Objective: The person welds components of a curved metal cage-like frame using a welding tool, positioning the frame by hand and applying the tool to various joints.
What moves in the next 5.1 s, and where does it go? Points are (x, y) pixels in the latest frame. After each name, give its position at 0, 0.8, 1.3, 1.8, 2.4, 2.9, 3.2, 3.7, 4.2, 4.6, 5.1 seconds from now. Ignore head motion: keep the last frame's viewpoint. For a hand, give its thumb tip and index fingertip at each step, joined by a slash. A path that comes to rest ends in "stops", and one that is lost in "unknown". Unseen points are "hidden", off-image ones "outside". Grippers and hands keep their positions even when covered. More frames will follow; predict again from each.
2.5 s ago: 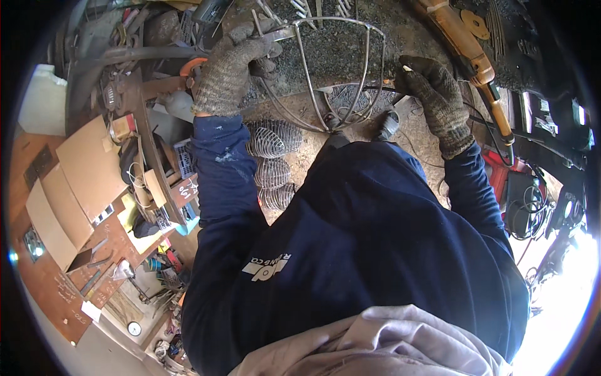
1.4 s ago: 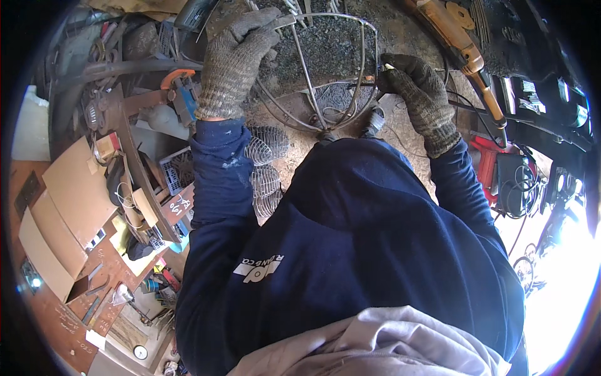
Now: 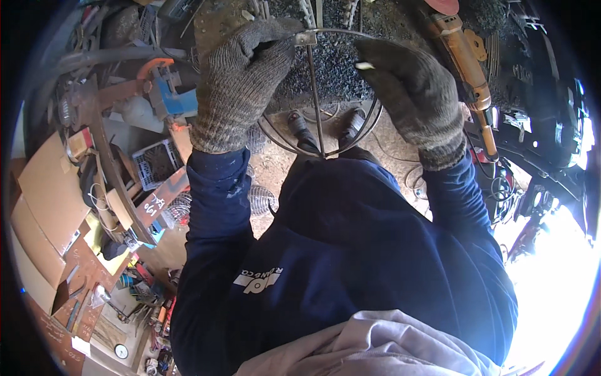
small flat metal plate: (305, 39) (300, 37) (306, 39) (302, 57) (303, 55) (305, 53) (302, 54) (305, 54) (306, 72) stops
small white chalk piece: (364, 66) (312, 47) (382, 26) (415, 67) (387, 74) (324, 70) (312, 64) (357, 53) (367, 70) (336, 80) (316, 80)
left hand: (291, 50)/(290, 31) (295, 46)/(296, 23) (294, 48)/(298, 27) (287, 72)/(288, 48) (288, 67)/(285, 48) (288, 64)/(286, 40) (290, 60)/(291, 39) (290, 65)/(290, 43) (292, 85)/(292, 67) (292, 83)/(292, 60) (293, 80)/(293, 58)
right hand: (368, 76)/(363, 49) (319, 58)/(312, 36) (390, 35)/(387, 14) (423, 81)/(421, 60) (396, 85)/(390, 61) (334, 79)/(326, 58) (318, 73)/(313, 52) (364, 60)/(358, 41) (374, 84)/(373, 62) (344, 90)/(339, 68) (326, 88)/(319, 68)

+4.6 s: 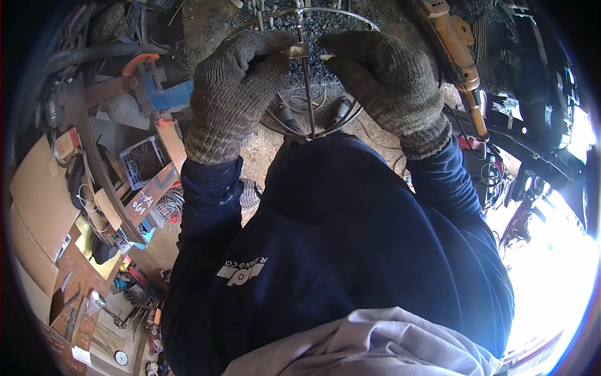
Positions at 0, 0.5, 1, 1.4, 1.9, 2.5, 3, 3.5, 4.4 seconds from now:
small flat metal plate: (298, 51) (295, 52) (296, 60) (299, 68) (299, 67) (296, 66) (301, 66) (293, 86) (295, 91)
small white chalk piece: (327, 57) (306, 58) (369, 49) (349, 63) (332, 71) (310, 74) (333, 67) (319, 55) (354, 59)
left hand: (282, 62)/(282, 40) (283, 59)/(283, 37) (278, 71)/(280, 50) (287, 77)/(285, 59) (286, 74)/(286, 53) (283, 73)/(286, 53) (285, 74)/(287, 53) (274, 97)/(279, 75) (282, 102)/(280, 82)
right hand: (335, 67)/(330, 46) (317, 66)/(309, 47) (379, 57)/(377, 42) (355, 75)/(352, 55) (341, 82)/(335, 58) (323, 81)/(313, 63) (335, 72)/(333, 52) (334, 55)/(330, 36) (360, 66)/(358, 49)

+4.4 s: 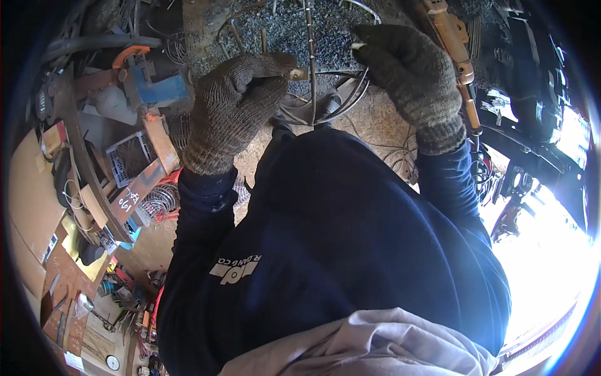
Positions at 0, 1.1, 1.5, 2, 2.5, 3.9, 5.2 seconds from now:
small flat metal plate: (298, 74) (306, 63) (304, 64) (307, 64) (307, 80) (305, 78) (302, 82)
small white chalk piece: (358, 46) (332, 72) (316, 73) (327, 67) (347, 74) (316, 85) (348, 98)
left hand: (283, 84)/(282, 64) (291, 72)/(292, 51) (288, 70)/(293, 49) (288, 70)/(292, 50) (289, 88)/(293, 71) (292, 83)/(296, 66) (284, 93)/(287, 72)
right hand: (364, 53)/(362, 37) (345, 82)/(338, 60) (324, 84)/(316, 66) (331, 77)/(325, 59) (354, 84)/(351, 65) (324, 92)/(320, 74) (351, 110)/(354, 89)

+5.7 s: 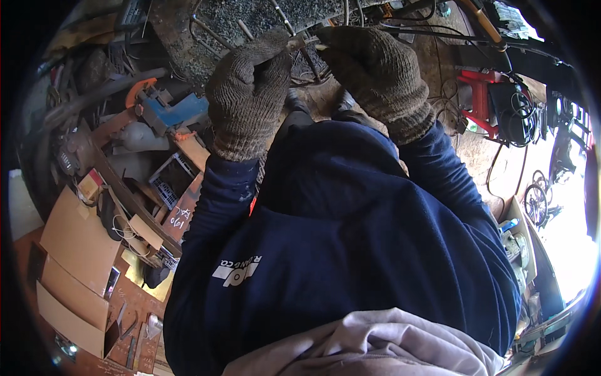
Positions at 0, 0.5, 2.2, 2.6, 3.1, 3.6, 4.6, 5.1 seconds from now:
small flat metal plate: (295, 43) (293, 43) (265, 52) (256, 56) (277, 60) (301, 53) (300, 53) (286, 53)
small white chalk piece: (321, 47) (307, 49) hidden (301, 48) (323, 48) (334, 59) (310, 60) (367, 50)
left hand: (281, 57)/(276, 39) (280, 55)/(274, 38) (256, 73)/(246, 57) (249, 78)/(240, 62) (272, 78)/(262, 64) (292, 69)/(291, 55) (291, 68)/(282, 53) (283, 73)/(272, 60)
right hand: (328, 59)/(327, 36) (316, 60)/(308, 41) (319, 62)/(320, 39) (309, 57)/(306, 38) (329, 58)/(328, 38) (341, 70)/(338, 46) (315, 70)/(309, 50) (370, 62)/(371, 46)

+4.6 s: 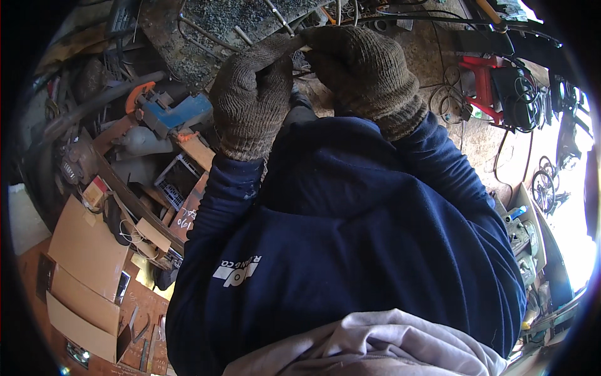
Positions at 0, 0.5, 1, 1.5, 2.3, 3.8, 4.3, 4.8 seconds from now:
small flat metal plate: (295, 42) (280, 43) (257, 53) (258, 53) (300, 55) (300, 52) (301, 51) (236, 51)
small white chalk piece: (305, 49) (364, 36) (304, 50) (304, 46) (348, 55) (310, 60) (328, 43) (317, 60)
left hand: (287, 59)/(276, 44) (278, 64)/(266, 52) (250, 76)/(237, 61) (248, 77)/(236, 59) (288, 70)/(286, 56) (289, 66)/(283, 53) (292, 66)/(286, 52) (234, 73)/(217, 58)
right hand: (311, 58)/(304, 38) (368, 48)/(368, 32) (313, 62)/(309, 40) (315, 53)/(311, 33) (356, 66)/(349, 44) (314, 67)/(311, 48) (327, 50)/(327, 36) (322, 69)/(320, 53)

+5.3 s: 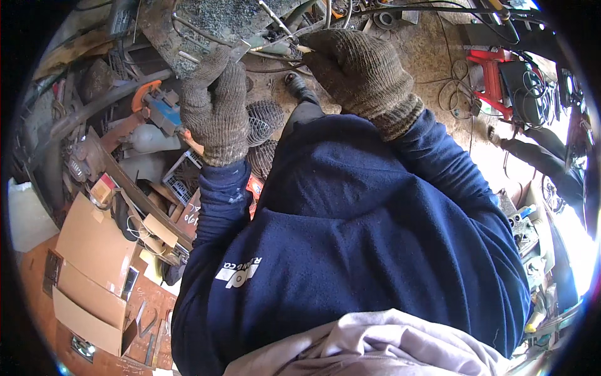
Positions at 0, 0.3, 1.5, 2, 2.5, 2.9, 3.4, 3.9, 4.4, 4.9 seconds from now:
curved metal cage frame: (279, 24) (279, 24) (252, 6) (233, 4) outside stops
small flat metal plate: (240, 49) (238, 49) (195, 21) (204, 15) (206, 16) (196, 15) (197, 16) (212, 29) (177, 28) (178, 30)
small white chalk piece: (303, 49) (348, 23) (354, 33) (279, 56) (233, 38) (236, 32) (239, 23) (243, 14) hidden hidden
left hand: (238, 70)/(223, 55) (236, 69)/(219, 57) (183, 38)/(194, 20) (197, 30)/(206, 23) (192, 30)/(208, 21) (189, 28)/(200, 25) (194, 27)/(205, 29) (203, 43)/(215, 34) (169, 45)/(179, 36) (169, 48)/(183, 34)
right hand: (309, 60)/(309, 43) (347, 33)/(348, 24) (361, 40)/(358, 20) (278, 68)/(289, 45) (233, 48)/(241, 27) (203, 19)/outside (200, 22)/outside (242, 20)/outside (205, 17)/outside (211, 16)/outside

